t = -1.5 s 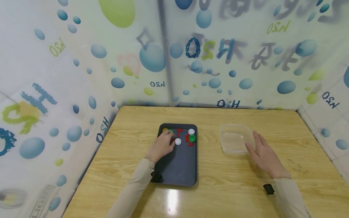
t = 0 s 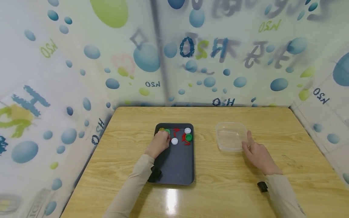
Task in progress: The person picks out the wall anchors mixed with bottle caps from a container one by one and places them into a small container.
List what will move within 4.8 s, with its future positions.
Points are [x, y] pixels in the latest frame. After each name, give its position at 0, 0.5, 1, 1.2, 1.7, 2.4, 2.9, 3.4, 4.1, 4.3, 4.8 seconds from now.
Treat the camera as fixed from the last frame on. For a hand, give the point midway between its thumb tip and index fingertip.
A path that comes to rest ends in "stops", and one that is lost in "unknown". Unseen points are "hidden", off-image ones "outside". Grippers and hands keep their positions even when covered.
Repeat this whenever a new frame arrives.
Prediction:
red wall anchor: [170, 139] [170, 139] [169, 140] [170, 140] [170, 139] [174, 136] [185, 134] [186, 136] [192, 134] [196, 133] [207, 135]
left hand: [166, 140] [165, 143] [164, 141] [165, 140] [165, 139] [169, 136] [180, 135] [181, 137] [187, 135] [191, 134] [203, 135]
right hand: [243, 136] [243, 136] [244, 136] [245, 136] [246, 138] [245, 138] [246, 145] [243, 144] [244, 136] stops

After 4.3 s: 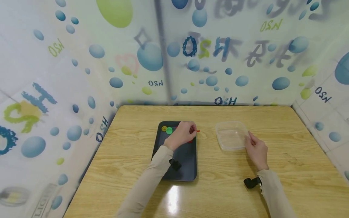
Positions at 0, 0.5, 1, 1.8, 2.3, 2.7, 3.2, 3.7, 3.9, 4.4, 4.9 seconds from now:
red wall anchor: [198, 131] [209, 133] [218, 133] [228, 134] [233, 133] [236, 134] [232, 141] stops
left hand: [194, 132] [205, 133] [213, 134] [224, 133] [229, 132] [231, 133] [228, 130] [215, 126] [211, 124] [196, 121] [188, 124]

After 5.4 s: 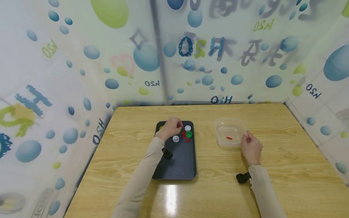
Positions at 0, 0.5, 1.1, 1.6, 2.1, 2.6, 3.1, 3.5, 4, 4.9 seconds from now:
red wall anchor: hidden hidden hidden [176, 131] [176, 127] [185, 124] [195, 126] [205, 127] [217, 131] [226, 133]
left hand: [180, 127] [175, 129] [173, 131] [173, 131] [173, 128] [182, 125] [192, 127] [202, 128] [213, 131] [221, 134]

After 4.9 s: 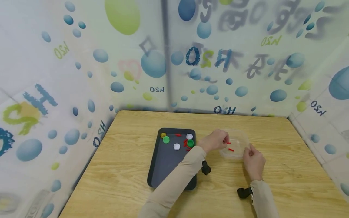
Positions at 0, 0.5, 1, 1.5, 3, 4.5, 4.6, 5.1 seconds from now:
left hand: [224, 144] [228, 146] [228, 144] [219, 137] [195, 130] [176, 135] stops

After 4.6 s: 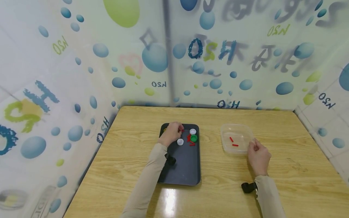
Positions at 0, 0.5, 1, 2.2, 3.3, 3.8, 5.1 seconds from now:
red wall anchor: [182, 131] [182, 131] [182, 133] [190, 128] [203, 127] [211, 129] [227, 133]
left hand: [180, 131] [179, 132] [179, 132] [187, 128] [200, 127] [207, 129] [224, 133]

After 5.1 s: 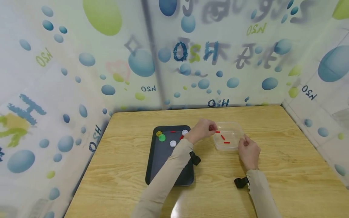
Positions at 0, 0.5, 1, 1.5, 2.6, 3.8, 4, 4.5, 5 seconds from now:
red wall anchor: [217, 131] [223, 134] [226, 135] [223, 138] stops
left hand: [213, 132] [219, 134] [222, 135] [224, 135] [205, 128] [184, 126] [181, 127] [173, 129] [171, 131]

